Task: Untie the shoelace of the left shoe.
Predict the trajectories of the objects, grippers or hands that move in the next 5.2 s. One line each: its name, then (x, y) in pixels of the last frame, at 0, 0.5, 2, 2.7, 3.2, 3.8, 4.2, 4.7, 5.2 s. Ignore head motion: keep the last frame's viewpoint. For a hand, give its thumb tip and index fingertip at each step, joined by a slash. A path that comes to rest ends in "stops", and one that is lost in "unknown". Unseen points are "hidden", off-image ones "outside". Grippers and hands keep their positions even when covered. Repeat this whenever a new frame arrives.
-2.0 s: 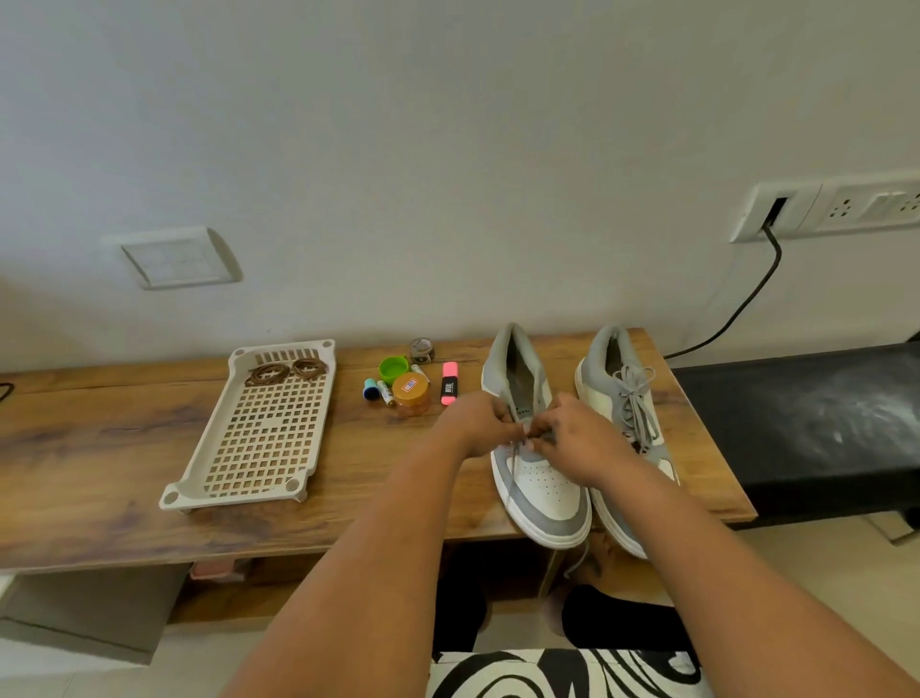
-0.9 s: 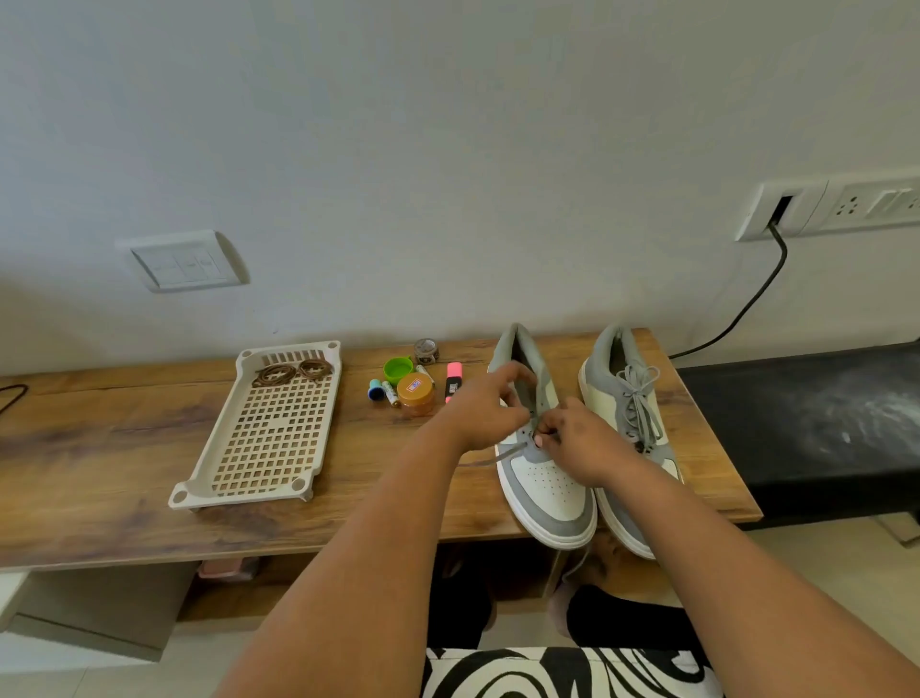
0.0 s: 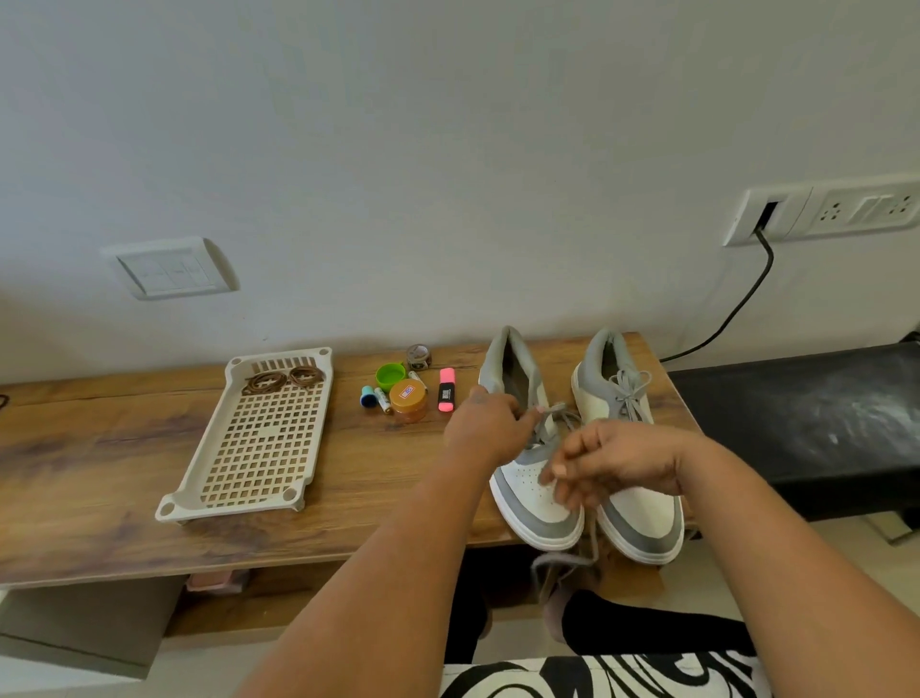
grey shoelace: (565, 453) (561, 473) (540, 439) (541, 444) (556, 417) (490, 402) (526, 433) (492, 390) (528, 428)
left hand: (544, 408)/(516, 421) (522, 434)/(530, 436) (540, 433)/(535, 437) (519, 435)/(519, 441) (513, 436)/(519, 434) (432, 341)/(439, 343) (536, 446)/(519, 419) (474, 331)/(475, 343) (527, 421)/(507, 426)
right hand: (553, 472)/(547, 482) (572, 503)/(566, 514) (553, 436)/(555, 411) (552, 446)/(553, 452) (556, 402)/(540, 410) (564, 426)/(528, 410) (559, 429)/(529, 408) (553, 424)/(536, 415) (538, 414)/(536, 414)

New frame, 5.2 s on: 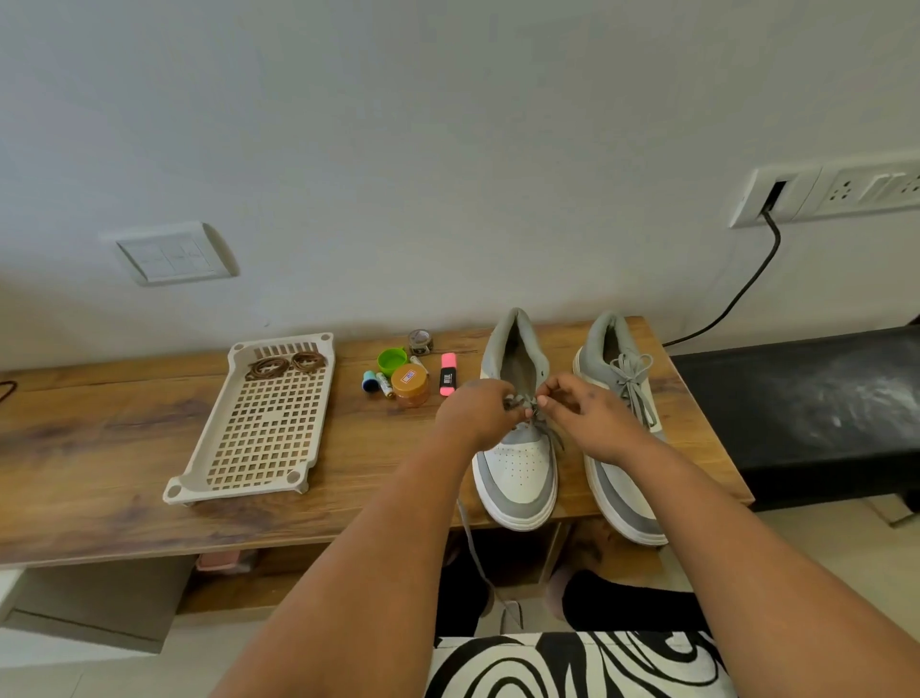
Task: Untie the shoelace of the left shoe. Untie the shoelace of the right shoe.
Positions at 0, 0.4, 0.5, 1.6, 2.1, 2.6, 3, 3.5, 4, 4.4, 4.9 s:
grey shoelace: (529, 412) (489, 386) (466, 423) (562, 418) (487, 383) (576, 387) (547, 407) (407, 406) (377, 440) (363, 451) (363, 451)
left hand: (527, 405)/(508, 410) (488, 315)/(491, 335) (464, 308)/(472, 326) (601, 440)/(566, 410) (431, 299)/(487, 307) (556, 435)/(514, 372) (506, 393)/(512, 415) (357, 355)/(378, 367) (339, 398)/(346, 407) (480, 380)/(470, 375) (634, 458)/(598, 417)
right hand: (539, 397)/(537, 398) (542, 388)/(540, 396) (542, 385)/(541, 396) (588, 344)/(573, 383) (465, 498)/(471, 443) (577, 342)/(571, 370) (571, 336)/(551, 350) (407, 410)/(410, 405) (392, 449)/(379, 405) (504, 399)/(482, 385) (621, 397)/(652, 397)

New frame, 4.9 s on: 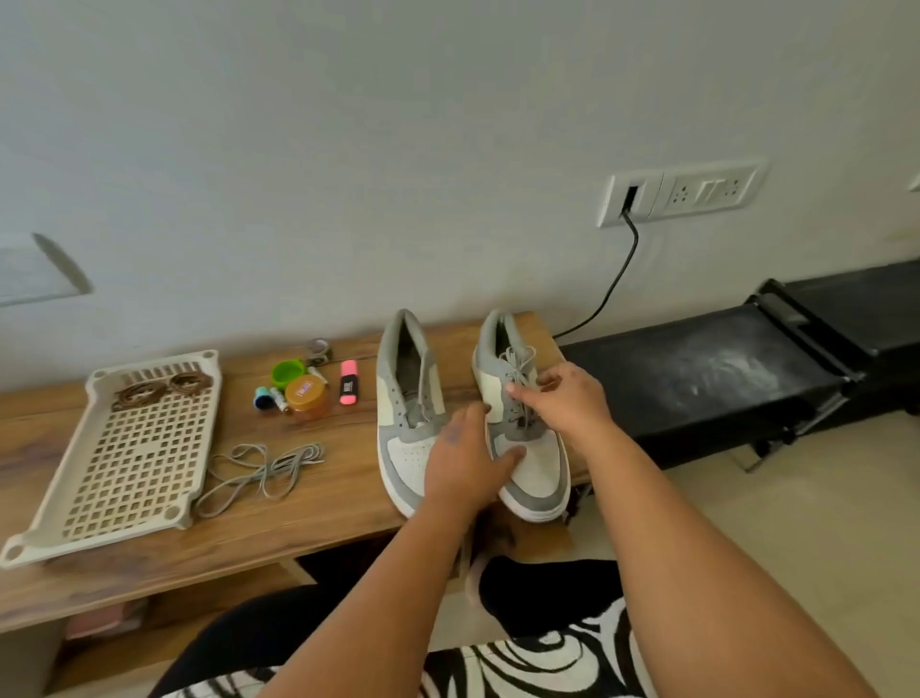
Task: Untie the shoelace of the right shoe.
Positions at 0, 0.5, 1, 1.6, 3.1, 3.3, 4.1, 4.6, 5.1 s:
grey and white sneaker: (522, 417) (487, 411) (486, 412) (488, 413) (488, 409) (489, 409) (486, 409) (487, 410) (492, 414)
grey shoelace: (519, 381) (481, 380) (483, 384) (489, 374) (481, 375) (485, 373) (487, 383) (510, 375) (497, 391)
left hand: (522, 443)/(490, 409) (520, 448)/(472, 402) (505, 443)/(502, 415) (498, 422)/(489, 421) (499, 452)/(484, 397) (490, 449)/(484, 397) (542, 475)/(485, 411) (538, 475)/(482, 408) (491, 407)/(468, 393)
right hand: (507, 387)/(537, 385) (488, 396)/(507, 379) (485, 396)/(492, 398) (521, 315)/(512, 329) (502, 351)/(496, 370) (515, 333)/(510, 359) (482, 387)/(492, 387) (556, 326)/(560, 361) (481, 427)/(504, 380)

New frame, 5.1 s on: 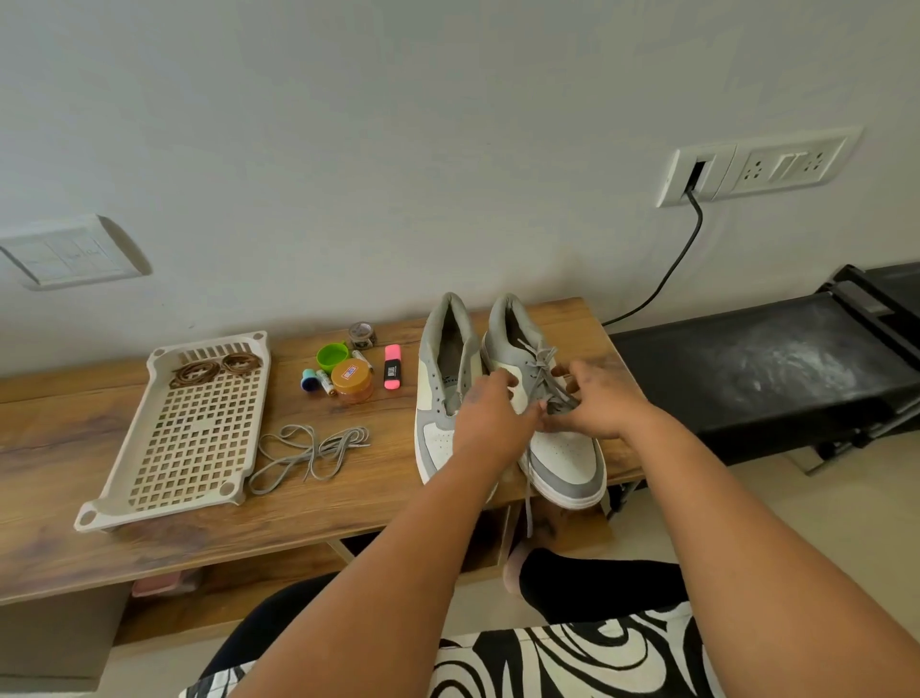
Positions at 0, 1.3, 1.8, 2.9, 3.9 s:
grey shoelace: (548, 381) (602, 337) (543, 388) (539, 387) (526, 388)
left hand: (542, 398)/(516, 383) (503, 426)/(504, 428) (566, 454)/(528, 457) (486, 360)/(479, 343) (510, 344)/(518, 364)
right hand: (531, 418)/(553, 370) (736, 266)/(701, 301) (537, 347)/(532, 333) (567, 363)/(568, 345) (525, 385)/(529, 374)

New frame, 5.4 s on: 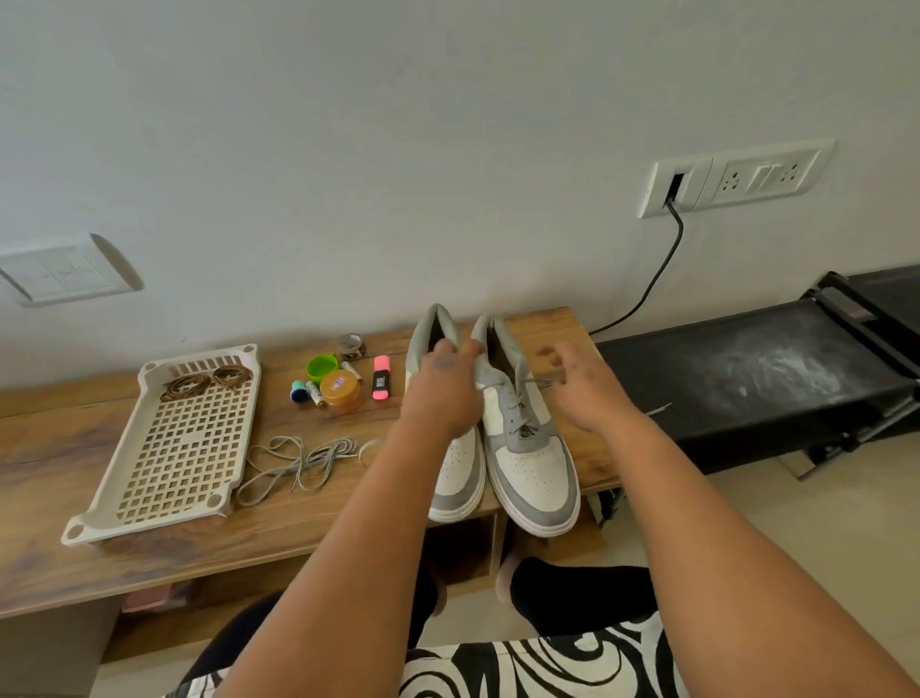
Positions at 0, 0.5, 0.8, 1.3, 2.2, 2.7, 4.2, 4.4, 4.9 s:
grey shoelace: (520, 402) (516, 404) (509, 400) (533, 383) (559, 397) (523, 399) (518, 397) (485, 379) (518, 402)
left hand: (471, 388)/(478, 349) (496, 369)/(491, 384) (492, 379)/(494, 375) (488, 375)/(492, 385) (488, 378)/(492, 390) (505, 378)/(519, 382) (486, 316)/(488, 323) (441, 305)/(435, 337) (521, 390)/(513, 385)
right hand: (555, 379)/(539, 347) (521, 357)/(520, 371) (516, 384)/(497, 382) (594, 329)/(582, 360) (645, 330)/(630, 343) (542, 385)/(513, 363) (551, 389)/(519, 378) stops

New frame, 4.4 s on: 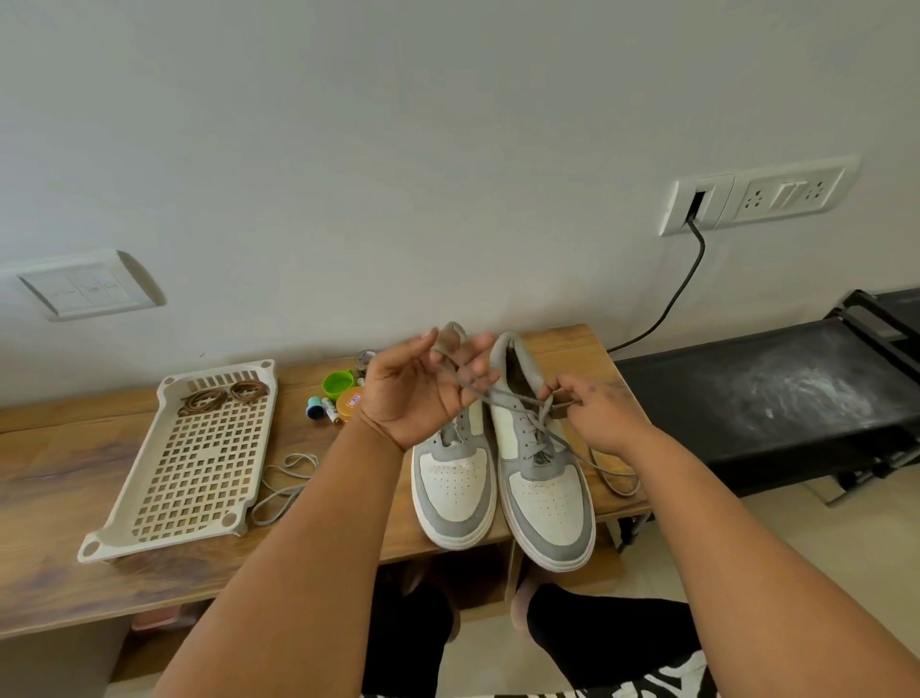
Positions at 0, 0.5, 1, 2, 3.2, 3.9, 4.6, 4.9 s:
grey and white sneaker: (539, 455) (541, 456) (541, 455) (551, 461) (550, 460) (548, 467) (555, 473) (556, 473)
grey shoelace: (510, 403) (538, 423) (527, 439) (578, 413) (577, 402) (549, 425) (550, 440) (552, 436)
left hand: (465, 327)/(459, 359) (542, 412)/(533, 405) (524, 424)/(490, 441) (549, 415)/(536, 407) (545, 424)/(529, 442) (541, 427)/(536, 440) (522, 369)/(518, 421) (551, 414)/(531, 422)
right hand: (572, 407)/(538, 398) (574, 407)/(540, 395) (515, 422)/(533, 393) (618, 342)/(682, 316) (686, 317)/(668, 335) (556, 405)/(526, 398) (562, 404)/(533, 406) (562, 405)/(534, 406)

